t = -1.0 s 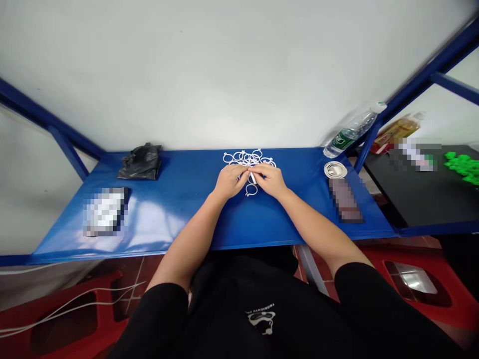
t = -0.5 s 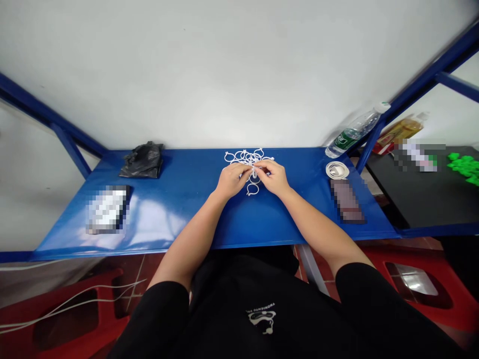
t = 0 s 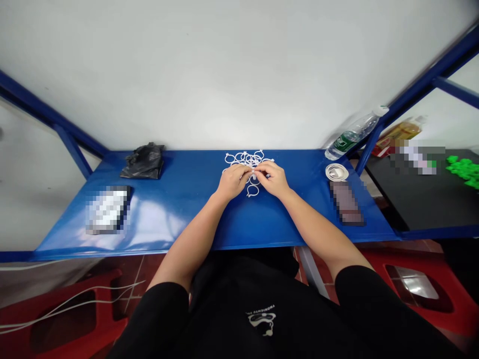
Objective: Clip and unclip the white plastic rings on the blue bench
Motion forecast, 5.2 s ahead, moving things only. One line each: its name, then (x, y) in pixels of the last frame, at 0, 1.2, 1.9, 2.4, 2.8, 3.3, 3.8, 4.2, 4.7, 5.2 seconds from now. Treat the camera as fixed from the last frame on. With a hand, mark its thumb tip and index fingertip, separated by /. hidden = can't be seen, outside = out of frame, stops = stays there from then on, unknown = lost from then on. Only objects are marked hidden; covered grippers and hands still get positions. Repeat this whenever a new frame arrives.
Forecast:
white plastic ring: (254, 174) (222, 164) hidden hidden (195, 190) stops
white plastic ring: (253, 190) (253, 190) (252, 192) (254, 177) (252, 174) (251, 174) (218, 167) (210, 180) (208, 186) (208, 186)
left hand: (252, 172)/(252, 172) (220, 159)/(221, 158) (223, 167)/(219, 169) (230, 161)/(229, 165) (251, 172)/(253, 172) (251, 172)/(252, 171) (220, 165)/(223, 162) (213, 172)/(217, 171) (212, 173)/(213, 174) (252, 173)/(252, 168)
right hand: (256, 171)/(252, 171) (259, 169)/(256, 168) (253, 194)/(245, 194) (249, 180)/(246, 178) (254, 172)/(251, 170) (254, 172)/(252, 172) (255, 173)/(254, 171) (256, 175)/(252, 166) (258, 173)/(253, 169) (255, 171)/(251, 169)

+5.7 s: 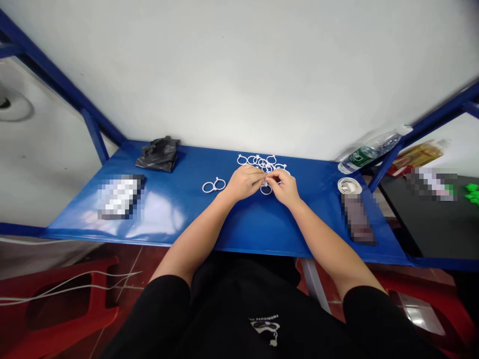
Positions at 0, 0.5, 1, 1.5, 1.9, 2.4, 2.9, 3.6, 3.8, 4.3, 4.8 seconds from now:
white plastic ring: (265, 178) (264, 177) hidden hidden hidden hidden (210, 179) stops
white plastic ring: hidden hidden hidden (283, 171) (283, 170) (285, 168) (269, 179) (265, 181) (266, 181) (264, 181) (264, 178)
left hand: (265, 179)/(267, 179) (264, 179)/(265, 178) (220, 166)/(225, 164) (230, 167)/(227, 168) (232, 165)/(232, 163) (228, 166)/(226, 169) (265, 178)/(267, 174) (263, 178)/(266, 180) (266, 180)/(266, 180) (264, 176)/(265, 178) (264, 175)/(266, 174)
right hand: (266, 177)/(266, 179) (267, 179)/(263, 178) (280, 169)/(279, 162) (280, 171)/(280, 166) (283, 170)/(284, 164) (286, 166)/(287, 166) (272, 175)/(269, 176) (266, 180)/(261, 175) (266, 180)/(264, 181) (267, 178)/(264, 178) (267, 176)/(265, 177)

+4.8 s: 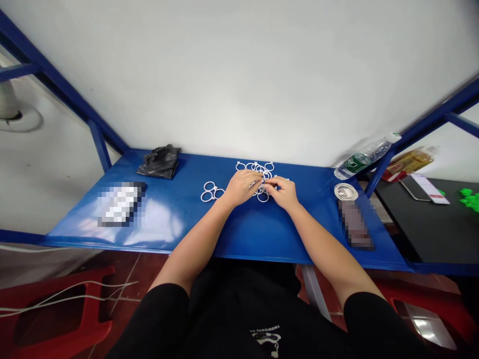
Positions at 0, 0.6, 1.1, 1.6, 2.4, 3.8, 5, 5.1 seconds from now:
white plastic ring: (261, 184) hidden hidden (214, 191) stops
white plastic ring: (289, 185) (288, 184) (289, 176) (265, 185) (237, 172) (211, 189) stops
white plastic ring: hidden (278, 181) (278, 181) (278, 181) (278, 181) (265, 188) stops
left hand: (261, 181)/(263, 181) (225, 181)/(227, 182) (235, 173)/(230, 175) (265, 185)/(265, 185) (238, 172)/(238, 173) (262, 183)/(263, 182) stops
right hand: (265, 183)/(263, 184) (285, 179)/(288, 182) (283, 173)/(281, 173) (266, 182)/(264, 183) (282, 174)/(281, 172) (266, 181)/(260, 183) stops

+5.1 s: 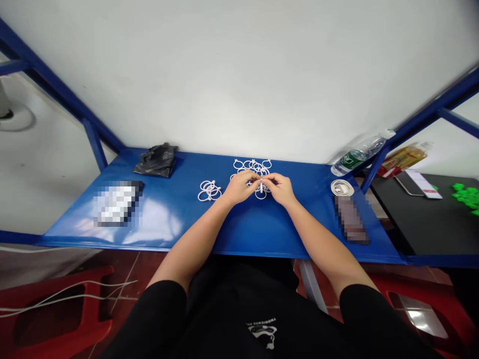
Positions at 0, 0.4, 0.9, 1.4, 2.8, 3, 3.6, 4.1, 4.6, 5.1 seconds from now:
white plastic ring: (261, 185) (242, 165) hidden hidden hidden hidden hidden (209, 180) stops
white plastic ring: hidden hidden hidden (266, 179) (266, 179) (266, 179) (265, 179) (264, 181) (258, 182) (227, 160)
left hand: (260, 180)/(260, 182) (242, 165)/(241, 165) (238, 177)/(238, 175) (220, 170)/(226, 168) (218, 175)/(214, 175) (215, 175)/(214, 173) (221, 168)/(220, 171) (262, 185)/(260, 186) (257, 182)/(256, 186) (223, 159)/(223, 164)
right hand: (262, 179)/(260, 179) (275, 172)/(273, 171) (267, 181)/(263, 176) (267, 181)/(265, 181) (270, 175)/(267, 177) (270, 175)/(267, 177) (268, 175)/(266, 178) (264, 178)/(264, 183) (258, 184)/(255, 178) (272, 172)/(272, 168)

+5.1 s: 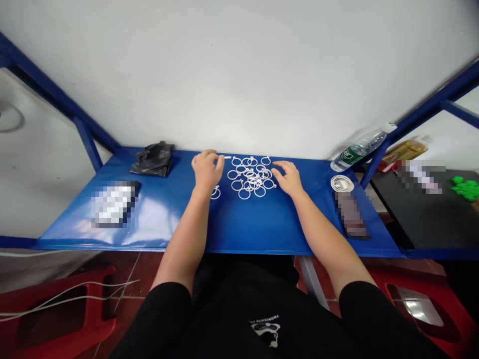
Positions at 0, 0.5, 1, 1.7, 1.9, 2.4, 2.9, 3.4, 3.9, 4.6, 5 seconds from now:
white plastic ring: (225, 158) (209, 170) (191, 183) stops
white plastic ring: (269, 183) (268, 183) (266, 174) (259, 177) (260, 178) (259, 179) (220, 163) (215, 175) (210, 189) stops
white plastic ring: hidden hidden hidden hidden hidden hidden (264, 175) (262, 175) (258, 179) (254, 177) (233, 176)
left hand: (221, 157)/(222, 162) (216, 167)/(214, 164) (239, 165)/(238, 165) (260, 176)/(259, 175) (259, 177)/(260, 177) (260, 178)/(258, 179) (220, 162)/(223, 160) (222, 166)/(223, 166) (258, 179)/(259, 179) (254, 179)/(256, 179) (216, 165)/(218, 164)
right hand: (272, 169)/(271, 165) (273, 187)/(273, 183) (271, 175)/(271, 176) (262, 177)/(257, 175) (260, 178)/(259, 177) (261, 178)/(259, 177) (269, 176)/(265, 171) (267, 175)/(263, 174) (260, 178)/(257, 178) (258, 180)/(260, 181) (262, 180)/(259, 177)

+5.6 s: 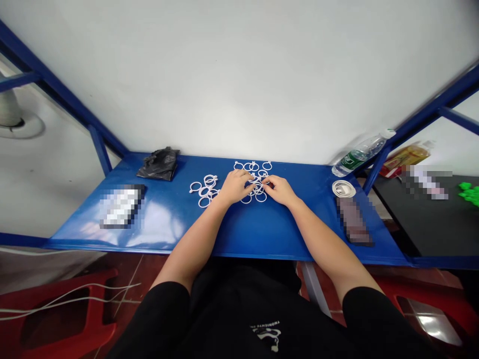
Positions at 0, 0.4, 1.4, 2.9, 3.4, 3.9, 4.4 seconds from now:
white plastic ring: (259, 183) (260, 183) (259, 184) (210, 181) stops

